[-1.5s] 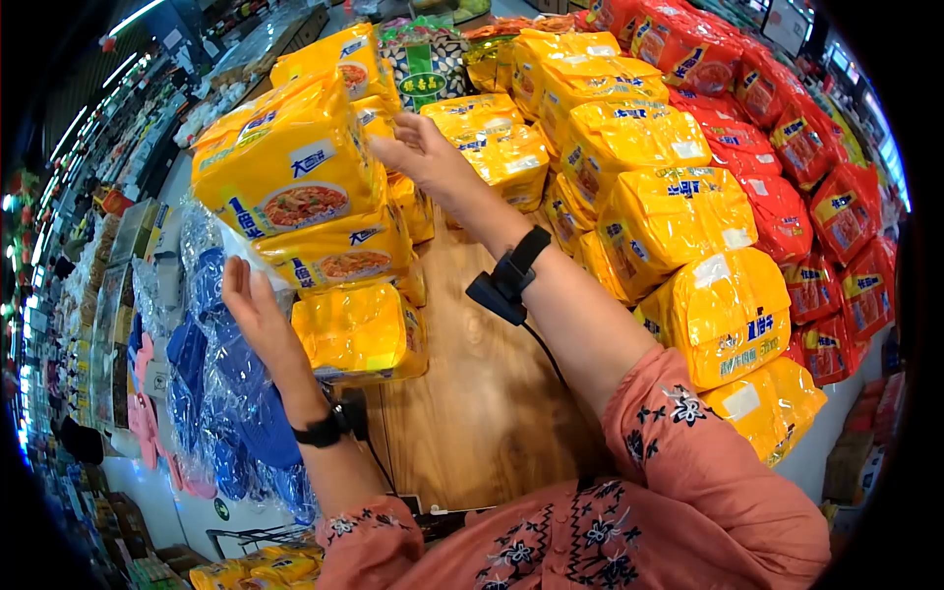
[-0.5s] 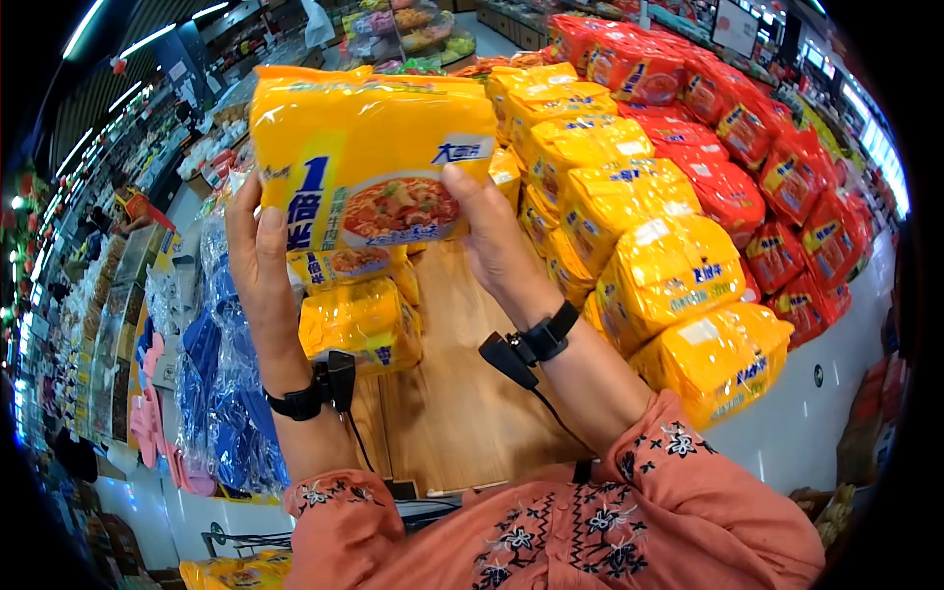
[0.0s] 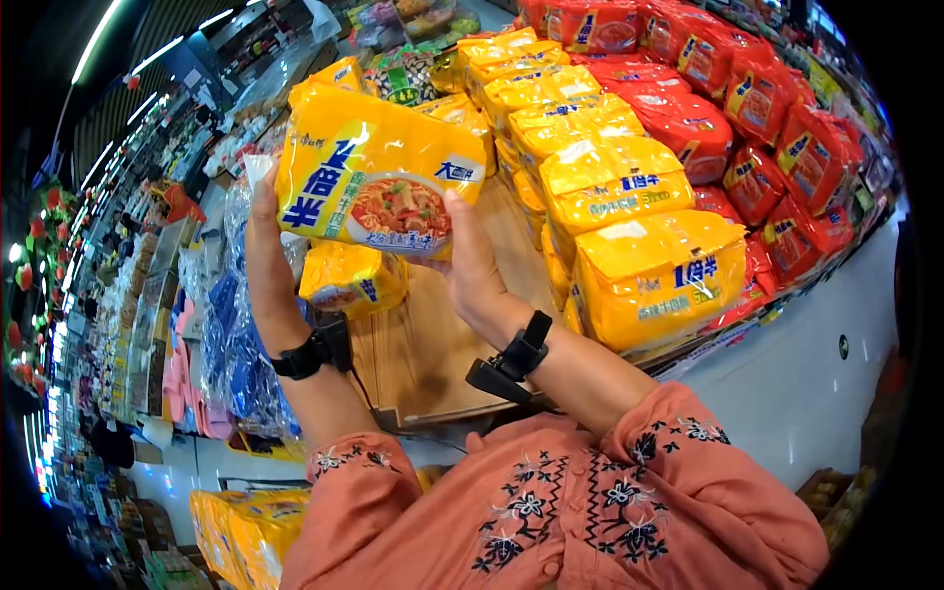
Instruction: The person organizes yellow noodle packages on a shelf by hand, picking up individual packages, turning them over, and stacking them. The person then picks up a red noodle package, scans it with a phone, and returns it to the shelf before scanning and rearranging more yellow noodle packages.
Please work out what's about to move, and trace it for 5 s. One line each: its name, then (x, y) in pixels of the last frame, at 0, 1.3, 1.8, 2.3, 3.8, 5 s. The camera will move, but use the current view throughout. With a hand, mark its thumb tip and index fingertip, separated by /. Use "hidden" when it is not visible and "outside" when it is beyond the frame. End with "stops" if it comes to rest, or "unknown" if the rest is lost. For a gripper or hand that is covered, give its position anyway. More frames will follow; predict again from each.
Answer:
yellow noodle multipack: (381, 174) (452, 310) (446, 388) (463, 366) (446, 425) outside
left hand: (260, 184)/(290, 161) (385, 398)/(415, 355) (438, 460)/(436, 425) (414, 422)/(426, 393) (415, 496)/(399, 479) outside
right hand: (458, 191)/(420, 191) (538, 323)/(494, 340) (516, 380)/(498, 390) (544, 327)/(504, 340) (497, 378)/(471, 396) outside/(346, 586)

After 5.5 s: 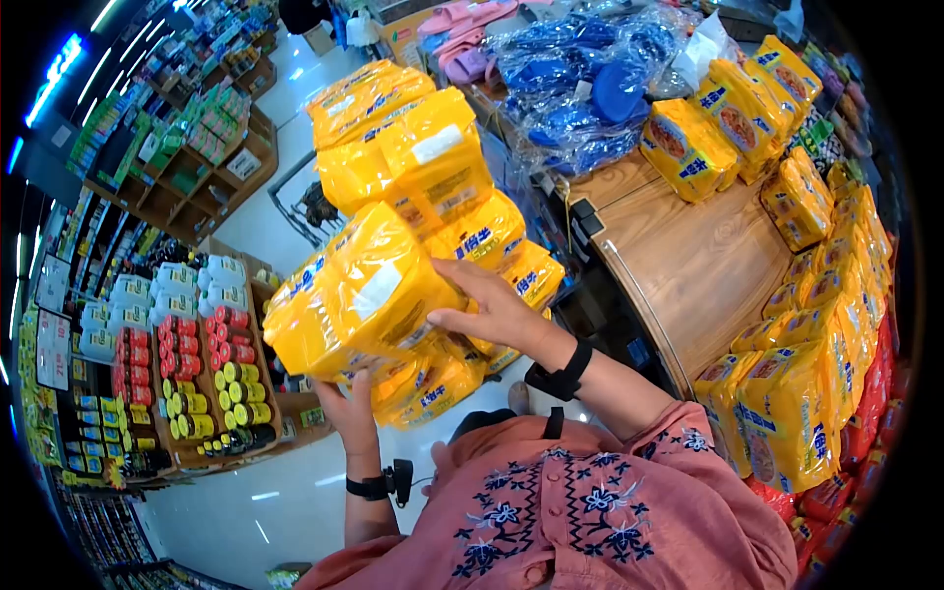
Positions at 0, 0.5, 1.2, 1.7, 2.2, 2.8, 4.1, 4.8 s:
yellow noodle multipack: (361, 295) (363, 301) (331, 201) stops
shopping cart loaded with yellow noodle packs: (435, 243) (435, 243) (432, 269) (424, 268) (411, 253) (402, 232) (412, 211) (412, 211)
left hand: (362, 373)/(320, 352) (368, 389)/(325, 364) (420, 423)/(412, 408) (409, 424)/(404, 408) (378, 365)/(386, 354) (348, 328)/(368, 324) (346, 320)/(367, 328) (544, 297)/(540, 306)
right hand: (436, 320)/(433, 259) (475, 284)/(473, 261) (546, 326)/(553, 314) (544, 318)/(541, 316) (526, 297)/(528, 295) (507, 274)/(515, 268) (574, 295)/(568, 292) (650, 313)/(636, 305)

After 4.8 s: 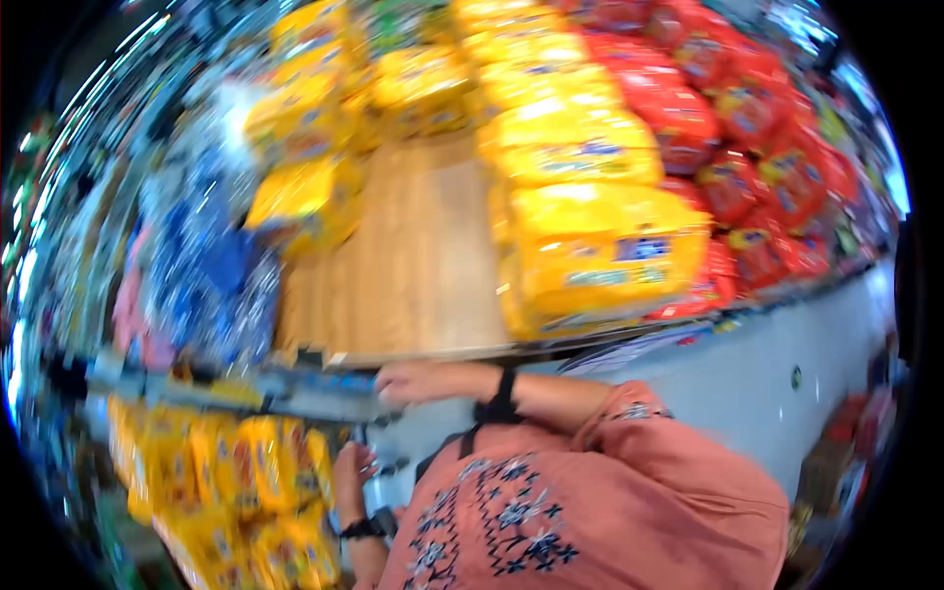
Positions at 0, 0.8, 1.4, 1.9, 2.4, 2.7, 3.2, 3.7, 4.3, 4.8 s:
black smartphone: hidden (852, 224) (852, 224) (846, 216) (847, 217) (876, 233) (836, 200) (665, 95) stops
left hand: (349, 448)/(360, 448) (444, 276)/(453, 275) (511, 294)/(494, 291) (500, 390)/(467, 386) (513, 382)/(512, 383) (497, 372)/(497, 374) (460, 361)/(463, 366) (413, 407)/(419, 409) (378, 357)/(383, 356) (271, 236)/(267, 233)
right hand: (383, 396)/(378, 394) (588, 388)/(564, 390) (860, 264)/(860, 269) (848, 229)/(855, 229) (852, 220)/(855, 229) (881, 239)/(874, 240) (851, 250)/(834, 224) (672, 115)/(700, 106) (763, 136)/(744, 123) (568, 338)/(530, 311)

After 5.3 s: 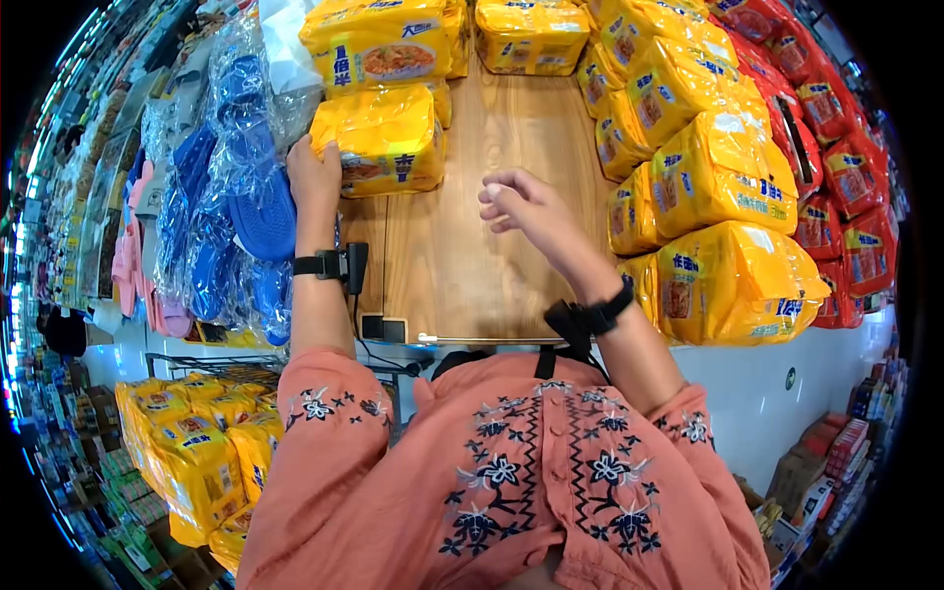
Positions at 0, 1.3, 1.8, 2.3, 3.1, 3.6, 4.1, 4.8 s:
yellow noodle multipack: (378, 140) (452, 153) (464, 176) (465, 182) (470, 187) (472, 181) stops
left hand: (331, 142)/(307, 137) (433, 197)/(412, 168) (428, 170)/(418, 169) (429, 177)/(412, 174) (413, 158)/(406, 177) (406, 161)/(415, 177) (391, 202)/(407, 206) (386, 181)/(413, 194)
right hand: (493, 188)/(485, 185) (502, 169)/(509, 143) (525, 145)/(520, 153) (531, 158)/(526, 170) (533, 143)/(521, 163) (545, 150)/(528, 165) (549, 168)/(529, 179) (562, 153)/(535, 169)

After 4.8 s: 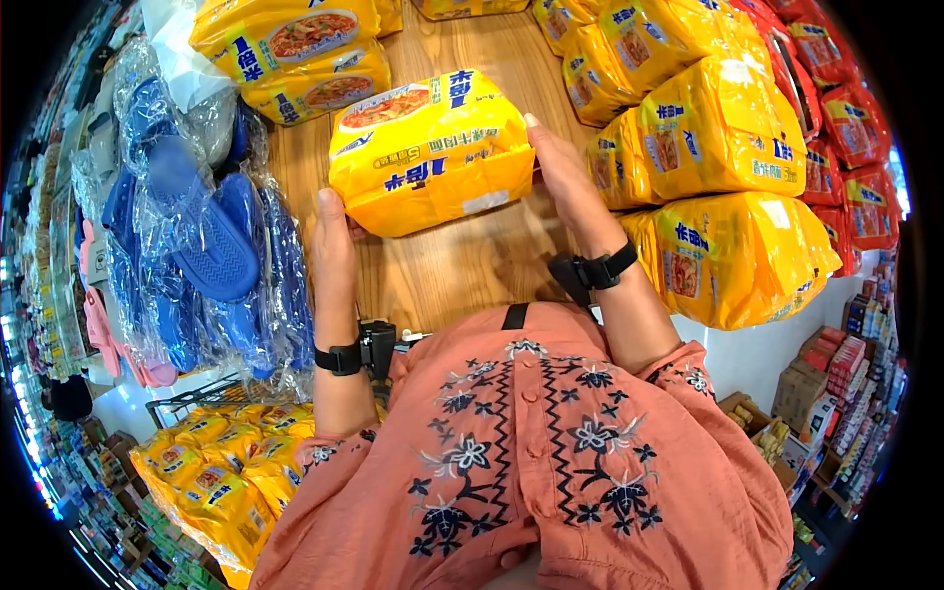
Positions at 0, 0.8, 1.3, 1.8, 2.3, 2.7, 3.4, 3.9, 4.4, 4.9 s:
yellow noodle multipack: (431, 152) (431, 146) (429, 144) (429, 143) (428, 142) (428, 143) (431, 144) (430, 145) (438, 137) (466, 133)
left hand: (323, 191)/(360, 189) (372, 177)/(371, 172) (373, 177)/(370, 170) (354, 179)/(338, 168) (363, 171)/(354, 161) (353, 168)/(347, 158) (349, 117)/(350, 108) (350, 122)/(353, 111) (344, 137)/(363, 140) (375, 152)/(402, 162)
right hand: (534, 114)/(502, 135) (505, 136)/(499, 140) (505, 145)/(499, 142) (510, 137)/(507, 132) (507, 138)/(505, 129) (510, 137)/(506, 129) (516, 140)/(514, 143) (517, 144)/(513, 147) (538, 114)/(524, 114) (537, 120)/(522, 123)

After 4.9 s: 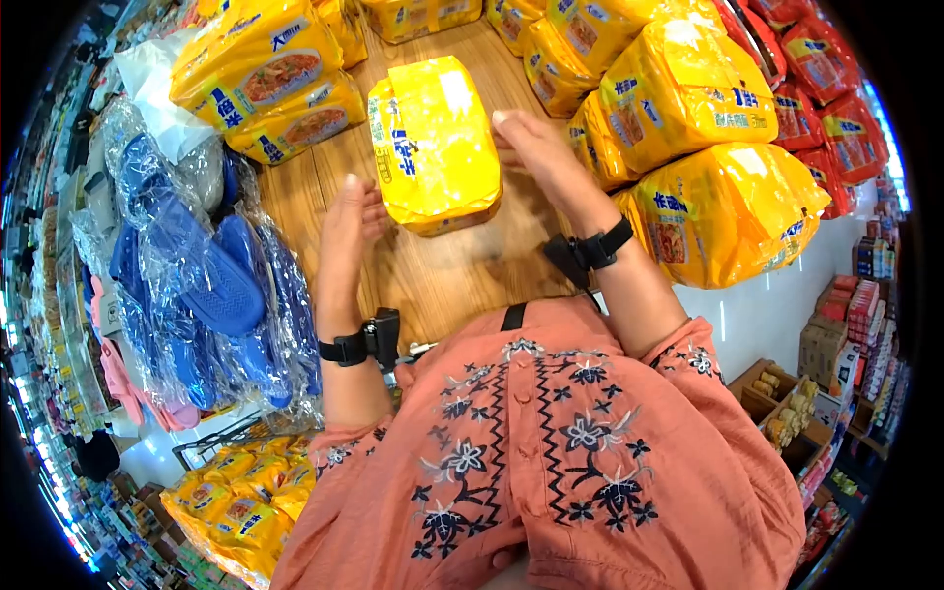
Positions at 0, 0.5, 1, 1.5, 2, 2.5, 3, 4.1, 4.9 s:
yellow noodle multipack: (435, 145) (454, 144) (457, 143) (444, 123) (445, 121) (446, 124) (446, 124) (432, 121) (434, 120)
left hand: (353, 177)/(381, 182) (380, 142)/(383, 146) (385, 102)/(390, 106) (344, 126)/(361, 131) (369, 120)/(375, 126) (367, 67)/(359, 63) (397, 187)/(406, 186) (380, 146)/(368, 136) (377, 150)/(380, 151)
right hand: (500, 121)/(488, 126) (522, 123)/(515, 130) (533, 149)/(526, 164) (528, 111)/(513, 112) (521, 79)/(509, 85) (516, 144)/(522, 181) (494, 42)/(476, 63) (499, 118)/(504, 122) (502, 121)/(494, 108)

